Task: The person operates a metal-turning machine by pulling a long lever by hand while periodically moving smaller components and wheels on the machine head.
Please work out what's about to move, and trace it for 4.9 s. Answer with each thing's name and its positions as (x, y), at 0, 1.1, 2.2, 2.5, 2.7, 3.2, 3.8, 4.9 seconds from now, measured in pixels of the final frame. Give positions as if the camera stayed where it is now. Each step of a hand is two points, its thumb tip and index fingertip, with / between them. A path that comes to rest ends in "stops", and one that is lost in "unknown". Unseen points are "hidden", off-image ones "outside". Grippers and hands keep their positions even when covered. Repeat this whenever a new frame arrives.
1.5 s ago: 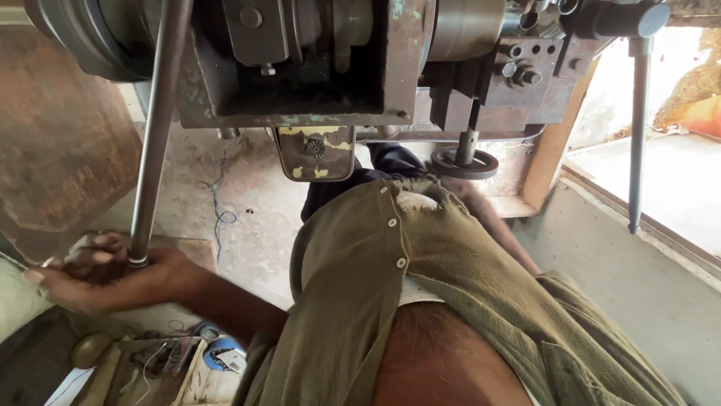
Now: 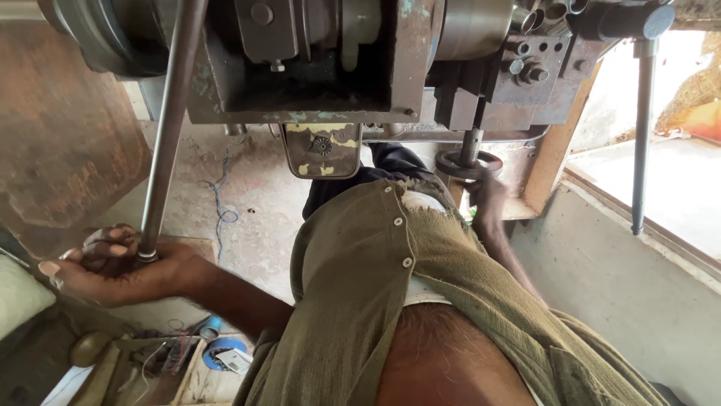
long steel lever: (170, 122) (425, 118) (416, 173) (413, 167) (411, 163) (405, 144) (300, 180) (230, 207)
black handwheel: (469, 164) (480, 195) hidden hidden hidden (516, 178) (492, 155) (484, 188)
left hand: (96, 253)/(46, 259) (280, 263)/(276, 260) (348, 338)/(334, 325) (347, 338)/(336, 324) (347, 333)/(336, 321) (344, 323)/(328, 311) (244, 318)/(243, 312) (216, 315)/(230, 313)
right hand: (492, 161)/(469, 176) (465, 175)/(457, 167) (441, 147)/(436, 141) (447, 143)/(442, 137) (452, 142)/(447, 137) (462, 140)/(457, 134) (451, 160)/(446, 153) (511, 116)/(521, 45)

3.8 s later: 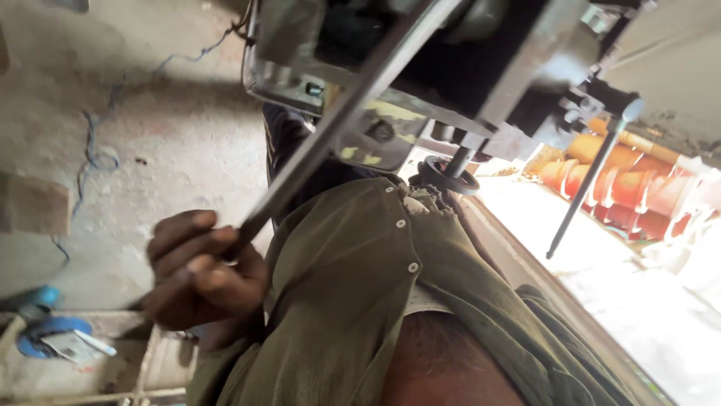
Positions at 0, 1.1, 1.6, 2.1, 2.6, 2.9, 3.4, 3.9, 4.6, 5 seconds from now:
long steel lever: (338, 122) (177, 107) (215, 82) (240, 78) (261, 72) (279, 72) (289, 69) (286, 67) (298, 36) (295, 36)
black handwheel: (449, 176) (437, 196) stops
bunch of short steel tube pieces: (502, 58) (502, 58) (502, 58) (541, 67) (568, 80) (563, 85) (578, 91) hidden hidden hidden
left hand: (203, 268)/(193, 258) (102, 246)/(119, 247) (115, 229)/(123, 232) (139, 201)/(142, 204) (151, 186)/(155, 187) (162, 184)/(166, 184) (163, 182)/(170, 184) (161, 182)/(168, 183) (157, 172)/(161, 174) (157, 171)/(156, 170)
right hand: (409, 164)/(405, 156) (490, 151)/(526, 95) (496, 127)/(522, 30) (538, 88)/(555, 41) (548, 87)/(570, 53) (551, 90)/(577, 55) (562, 81)/(566, 60) (564, 75)/(562, 73) (644, 30)/(627, 33) (658, 65)/(646, 71)

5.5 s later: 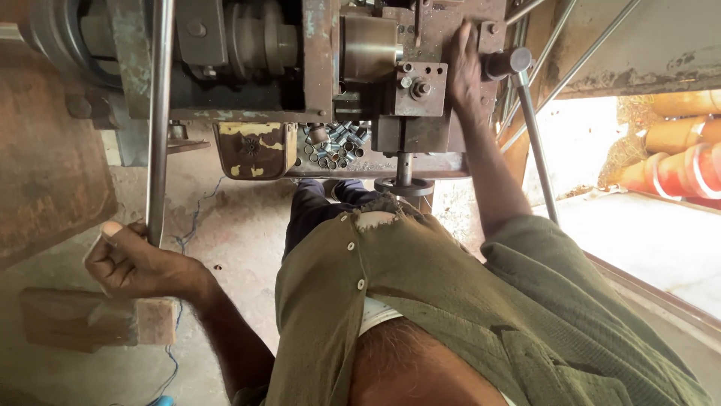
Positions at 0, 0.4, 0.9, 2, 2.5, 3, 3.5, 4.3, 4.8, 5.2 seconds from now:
long steel lever: (159, 113) (156, 109) (177, 137) (187, 134) (193, 115) (194, 112) (146, 112) (105, 127) (93, 104) (75, 89)
black handwheel: (403, 186) (403, 186) (403, 186) (403, 186) (403, 186) (403, 186) (403, 186) (390, 183) (395, 170) (389, 167)
left hand: (105, 227)/(121, 234) (107, 228)/(125, 235) (122, 226)/(136, 231) (187, 226)/(179, 203) (188, 225)/(183, 195) (196, 216)/(186, 192) (108, 224)/(102, 208) outside/(1, 265) outside outside
right hand: (459, 24)/(466, 3) (494, 53)/(483, 34) (499, 114)/(477, 104) (336, 93)/(334, 79) (338, 73)/(338, 63) (343, 140)/(342, 130) (400, 227)/(399, 229) (359, 180)/(361, 176) (352, 183)/(351, 176) (409, 181)/(401, 178)

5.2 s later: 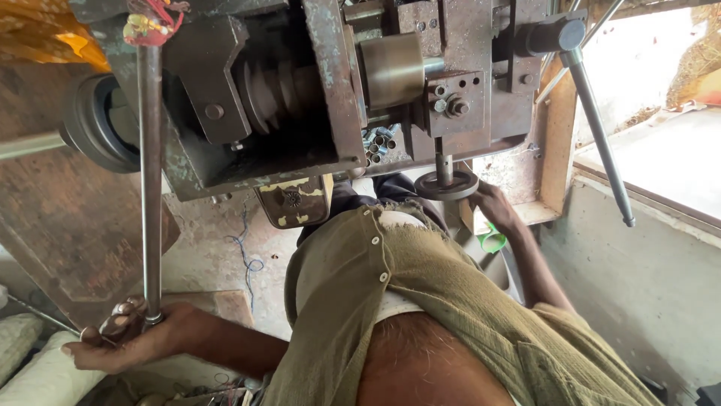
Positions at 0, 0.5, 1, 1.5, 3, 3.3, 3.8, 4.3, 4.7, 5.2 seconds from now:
long steel lever: (151, 178) (152, 177) (148, 173) (151, 173) (148, 168) (149, 167) (159, 165) (156, 165) (159, 164) (153, 169)
black handwheel: (446, 185) (437, 187) (433, 192) (435, 192) (429, 192) (432, 192) (435, 195) (433, 196) stops
left hand: (105, 316)/(51, 347) (68, 358)/(68, 326) (91, 322)/(36, 346) (69, 358)/(69, 325) (119, 296)/(61, 342) (108, 302)/(61, 335) (94, 325)/(53, 326) (91, 331)/(59, 322) (81, 341)/(89, 311) (99, 321)/(68, 334)
right hand: (468, 194)/(458, 189) (477, 183)/(453, 202) (496, 181)/(472, 208) (499, 174)/(473, 203) (409, 189)/(409, 194) (450, 188)/(445, 184) (498, 181)/(472, 207) (501, 180)/(471, 204) (444, 192)/(440, 206) (417, 208)/(412, 201)

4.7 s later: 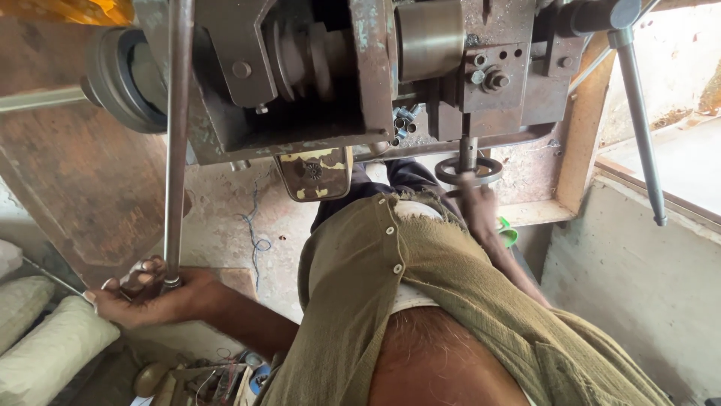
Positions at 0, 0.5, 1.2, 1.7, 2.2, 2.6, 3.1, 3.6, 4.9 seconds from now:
long steel lever: (177, 133) (172, 137) (173, 137) (173, 142) (172, 146) (177, 148) (195, 149) (176, 141) (172, 141)
left hand: (99, 310)/(107, 281) (119, 289)/(88, 301) (98, 312)/(78, 293) (91, 320)/(102, 285) (98, 323)/(98, 296) (95, 321)/(109, 288) (174, 271)/(129, 309) (95, 315)/(103, 282) (100, 313)/(93, 287)
right hand: (464, 174)/(458, 189) (435, 190)/(429, 183) (485, 179)/(479, 162) (520, 163)/(480, 174) (521, 163)/(482, 183) (440, 174)/(438, 172) (458, 179)/(444, 172) (469, 175)/(466, 163) (430, 170)/(432, 174)

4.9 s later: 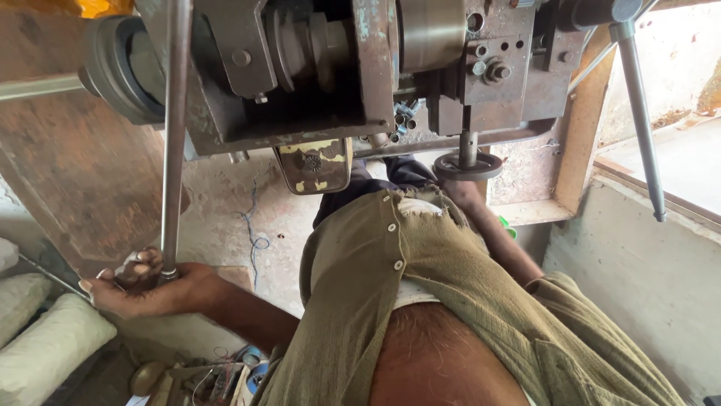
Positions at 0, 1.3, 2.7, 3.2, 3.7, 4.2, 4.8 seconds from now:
left hand: (101, 297)/(94, 271) (102, 294)/(83, 263) (130, 266)/(84, 281) (124, 272)/(88, 273) (100, 290)/(75, 276) (94, 293)/(102, 265) (97, 296)/(95, 263)
right hand: (433, 162)/(435, 167) (475, 173)/(469, 164) (448, 182)/(437, 183) (453, 184)/(441, 176) (502, 164)/(477, 164) (527, 154)/(488, 177) (437, 157)/(436, 162)

